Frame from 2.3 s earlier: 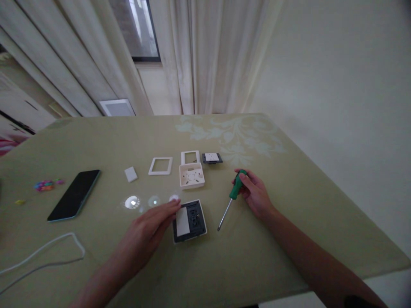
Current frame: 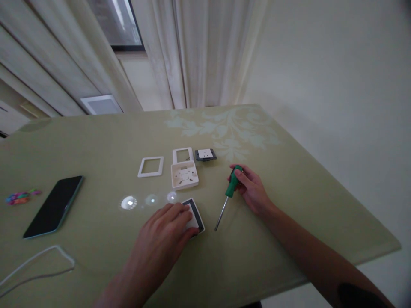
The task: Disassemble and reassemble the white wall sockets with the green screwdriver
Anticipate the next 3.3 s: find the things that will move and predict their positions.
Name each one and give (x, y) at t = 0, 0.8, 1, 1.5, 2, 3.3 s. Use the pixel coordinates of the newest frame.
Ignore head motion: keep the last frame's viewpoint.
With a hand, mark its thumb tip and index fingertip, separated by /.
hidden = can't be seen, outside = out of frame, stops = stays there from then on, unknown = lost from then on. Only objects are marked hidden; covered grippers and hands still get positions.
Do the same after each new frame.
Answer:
white switch box with dark plate: (189, 219) (189, 219) (189, 219) (189, 219) (189, 219) (188, 228)
white square cover frame: (151, 166) (151, 166) (151, 166) (153, 180) (156, 205) (188, 225)
left hand: (191, 226)/(193, 221) (185, 213)/(187, 208) (173, 187)/(173, 193) (156, 186)/(152, 172) (159, 209)/(147, 193) (182, 238)/(189, 208)

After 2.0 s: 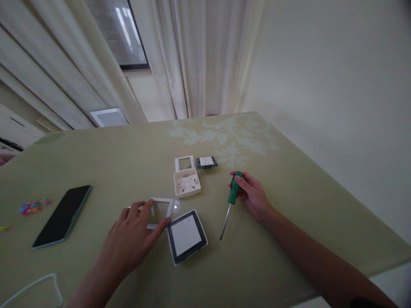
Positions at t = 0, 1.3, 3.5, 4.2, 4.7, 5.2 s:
green-handled screwdriver: (231, 202) (231, 201) (251, 219) (249, 210) stops
white switch box with dark plate: (187, 236) (189, 236) (263, 183) stops
white switch rocker: (180, 238) (184, 238) (261, 180) stops
white switch rocker: (191, 231) (193, 230) (269, 178) stops
white square cover frame: (159, 213) (190, 233) (266, 180) stops
white socket back box: (187, 183) (187, 183) (187, 183) (204, 212) stops
left hand: (162, 217)/(150, 201) (185, 247)/(191, 216) (188, 221)/(197, 206) (207, 187)/(205, 186) (210, 171)/(207, 164) (212, 179)/(207, 167)

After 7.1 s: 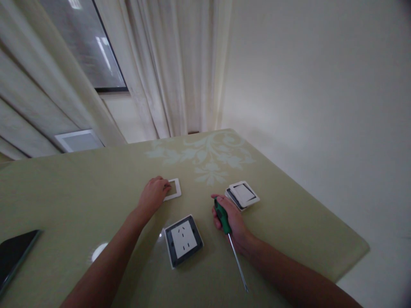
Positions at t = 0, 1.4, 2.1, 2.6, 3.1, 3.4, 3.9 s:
green-handled screwdriver: (228, 232) (199, 217) (199, 228) (199, 229) (199, 225) stops
left hand: (170, 186)/(169, 188) (163, 242)/(168, 232) (159, 255)/(167, 247) (160, 254)/(167, 247) (156, 254)/(161, 251) (160, 259)/(172, 256) (169, 264)/(176, 263)
right hand: (218, 196)/(212, 198) (196, 230)/(192, 224) (194, 242)/(188, 236) (193, 242)/(191, 236) (191, 238)/(189, 233) (190, 237)/(187, 232) (189, 234)/(184, 231)

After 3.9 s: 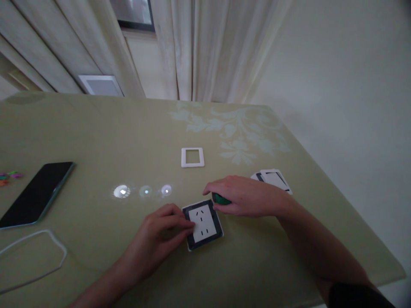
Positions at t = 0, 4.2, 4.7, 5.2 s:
green-handled screwdriver: (221, 199) (181, 231) (187, 230) (191, 224)
white socket back box: (203, 226) hidden (200, 231) (196, 231)
dark socket module with white face: (203, 224) hidden (201, 230) (198, 231)
right hand: (212, 207)/(207, 203) (190, 250)/(154, 213) (188, 260)/(152, 219) (195, 253)/(168, 248)

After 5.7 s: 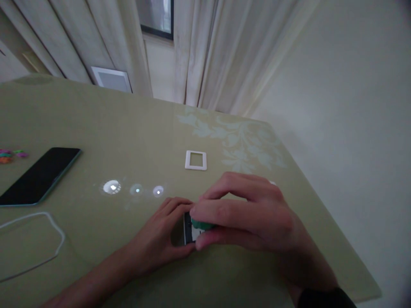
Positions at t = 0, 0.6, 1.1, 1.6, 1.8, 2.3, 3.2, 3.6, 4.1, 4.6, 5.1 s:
green-handled screwdriver: (201, 223) (201, 226) (205, 236) (230, 196) (236, 182) (229, 184) stops
white socket back box: (191, 229) (199, 230) (200, 228) (200, 226) (202, 229) stops
dark socket module with white face: (195, 230) (201, 230) (201, 230) (202, 226) (205, 230) stops
left hand: (194, 242)/(200, 210) (193, 242)/(199, 211) (192, 238)/(197, 210) (192, 239)/(196, 208) (192, 182)/(194, 177) (182, 164)/(183, 165) (213, 207)/(216, 209) (208, 216)/(211, 222) (208, 224)/(207, 230) (207, 219)/(208, 224) (210, 238)/(216, 214)
right hand: (200, 245)/(193, 217) (212, 234)/(184, 221) (206, 245)/(182, 228) (258, 190)/(261, 181) (260, 183)/(259, 184) (250, 182)/(249, 185) (255, 183)/(254, 187) stops

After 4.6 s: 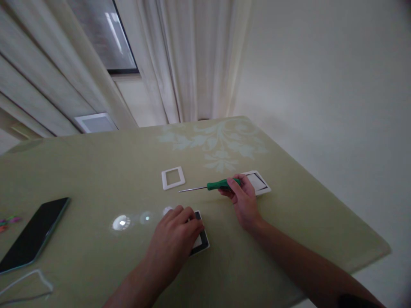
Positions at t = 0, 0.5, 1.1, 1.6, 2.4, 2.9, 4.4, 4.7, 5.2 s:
green-handled screwdriver: (211, 186) (210, 185) (213, 183) (214, 205) (217, 197) stops
white socket back box: (195, 235) (193, 236) (183, 244) (173, 223) (180, 234) (180, 231) stops
dark socket module with white face: (198, 238) (194, 236) hidden hidden (178, 232) (179, 229) stops
left hand: (198, 226)/(200, 230) (203, 244)/(203, 218) (181, 231)/(184, 203) (163, 203)/(185, 203) (185, 245)/(193, 213) (178, 221)/(184, 218) (189, 220)/(188, 224) (187, 223)/(192, 224) (187, 225)/(192, 227)
right hand: (229, 178)/(233, 180) (228, 178)/(234, 180) (231, 176)/(234, 176) (222, 180)/(219, 190) (226, 176)/(225, 184) stops

